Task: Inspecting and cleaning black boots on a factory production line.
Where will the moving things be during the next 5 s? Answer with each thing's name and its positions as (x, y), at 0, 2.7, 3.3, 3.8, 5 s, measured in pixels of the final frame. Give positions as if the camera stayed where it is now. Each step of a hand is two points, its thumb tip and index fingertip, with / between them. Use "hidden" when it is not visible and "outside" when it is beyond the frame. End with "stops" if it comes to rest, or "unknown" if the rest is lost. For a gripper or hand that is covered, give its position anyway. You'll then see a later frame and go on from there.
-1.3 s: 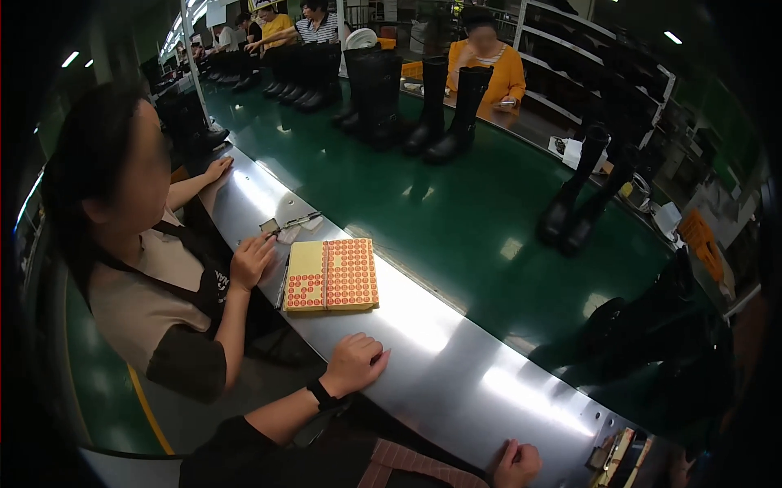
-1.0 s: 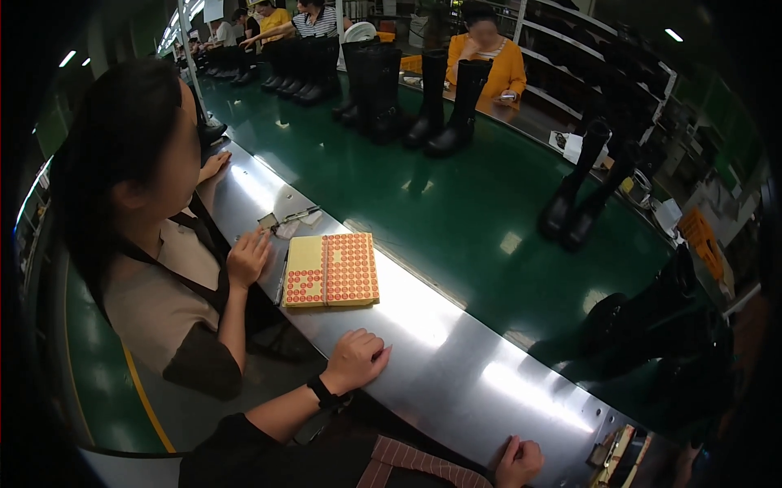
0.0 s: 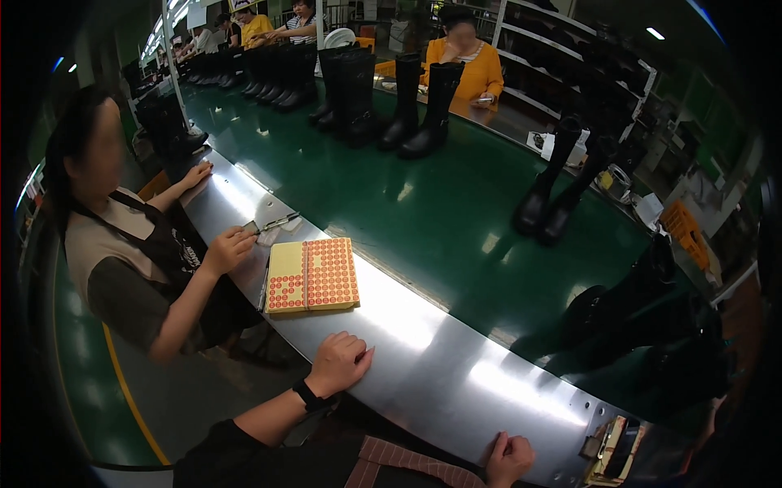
black quilted tall boot: (623, 290) (623, 290) (623, 290) (623, 290) (600, 278)
black quilted tall boot: (641, 327) (641, 327) (641, 327) (641, 327) (624, 315)
right hand: (505, 435)/(506, 448) (504, 434)/(505, 449) (508, 435)/(509, 451) (497, 438)/(500, 446) (621, 265)/(652, 256)

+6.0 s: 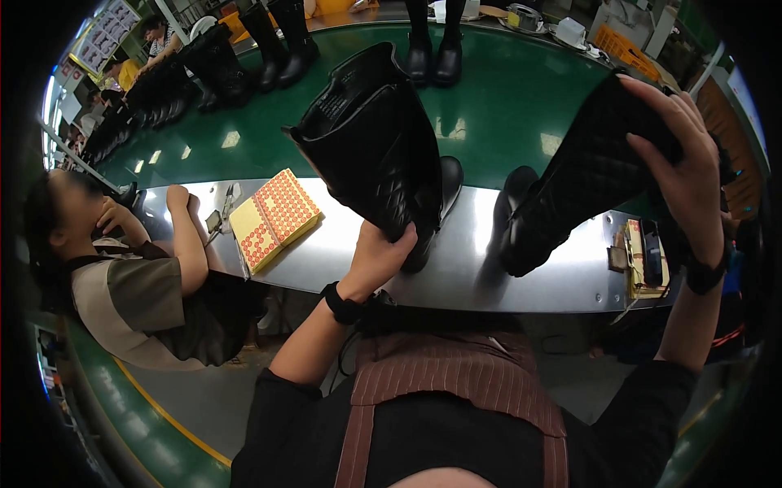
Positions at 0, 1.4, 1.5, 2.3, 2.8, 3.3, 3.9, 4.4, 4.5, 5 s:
black quilted tall boot: (385, 165) (399, 225) (397, 190) (373, 170) (392, 163) (390, 159) (391, 158) (391, 156) (394, 157) (332, 171)
black quilted tall boot: (584, 177) (626, 198) stops
left hand: (414, 230)/(412, 212) (349, 364)/(361, 333) (348, 311)/(353, 267) (421, 262)/(417, 244) (420, 255)/(412, 234) (418, 262)/(405, 231) (420, 262)/(407, 228) (418, 259)/(410, 232) (419, 262)/(411, 235) (395, 247)/(385, 230)
right hand: (644, 137)/(633, 84) (459, 178)/(452, 162) (458, 164)/(457, 150) (434, 233)/(439, 254) (462, 189)/(455, 225) (463, 159)/(473, 126) (446, 167)/(473, 129) (447, 166)/(445, 194) (463, 155)/(463, 192) (546, 252)/(573, 232)

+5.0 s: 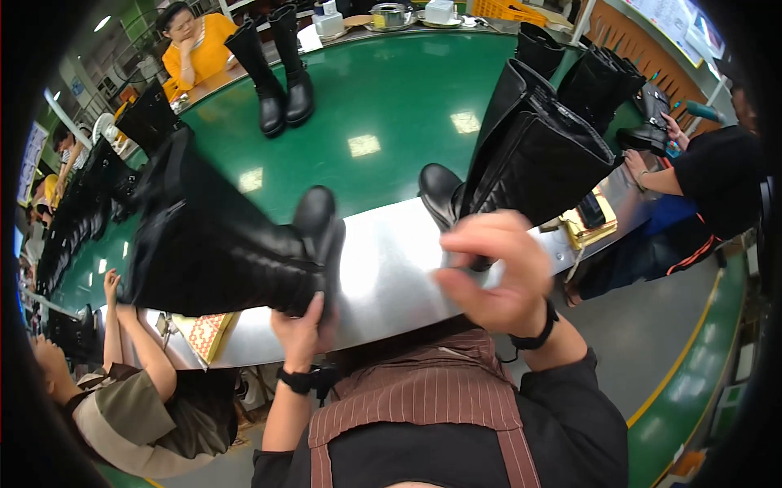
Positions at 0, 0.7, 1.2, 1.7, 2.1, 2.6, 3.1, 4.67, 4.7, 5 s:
black quilted tall boot: (519, 159) (510, 178) (452, 180) (461, 198) (461, 199) (468, 171) (465, 176) (444, 181) (444, 178) (446, 175)
left hand: (319, 296)/(305, 283) (315, 327)/(308, 328) (424, 251)/(379, 181) (383, 222)/(391, 211) (370, 216)/(383, 225) (388, 270)/(383, 256) (414, 270)/(415, 287) (415, 213)/(384, 196) (411, 216)/(382, 209) (421, 210)/(406, 230)
right hand: (433, 271)/(450, 245) (459, 252)/(469, 232) (495, 251)/(534, 193) (543, 299)/(542, 276) (538, 283)/(549, 265) (476, 280)/(502, 210) (430, 282)/(430, 263) (421, 288)/(427, 257) stops

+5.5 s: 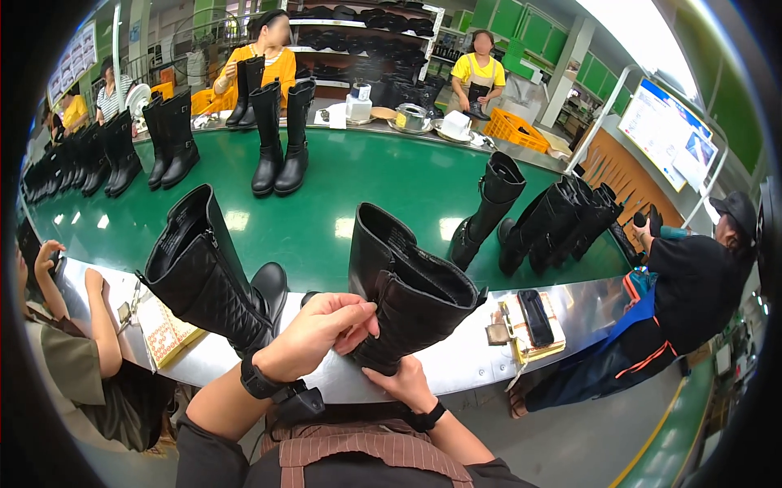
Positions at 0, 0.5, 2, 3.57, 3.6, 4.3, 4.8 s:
black quilted tall boot: (401, 293) (388, 300) (389, 294) (362, 304) (359, 304) (377, 311) (380, 313)
left hand: (370, 304)/(372, 335) (364, 307)/(363, 246) (372, 314)/(376, 281) (245, 406)/(234, 397) (235, 412)/(224, 402) (255, 376)/(232, 342) (256, 375)/(231, 340)

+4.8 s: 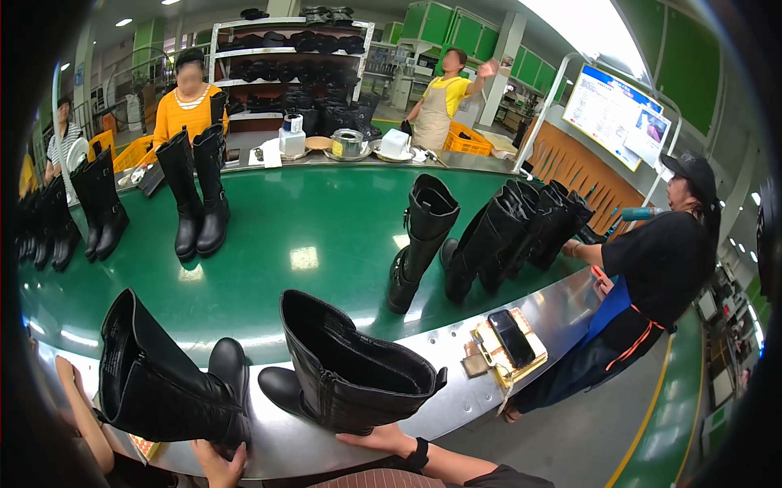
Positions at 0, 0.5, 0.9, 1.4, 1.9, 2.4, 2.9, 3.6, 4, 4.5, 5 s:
black quilted tall boot: (348, 372) (346, 373) (344, 372) (343, 371) (344, 372) (345, 371) (347, 369) (337, 365) (333, 364) stops
left hand: (240, 451)/(206, 421) (240, 451)/(204, 420) (240, 451)/(205, 421) (239, 449)/(204, 420) (241, 450)/(204, 421) (242, 451)/(207, 420) (243, 451)/(209, 420) (241, 441)/(221, 429) (243, 441)/(222, 435) (240, 439)/(218, 423) (239, 439)/(214, 419)

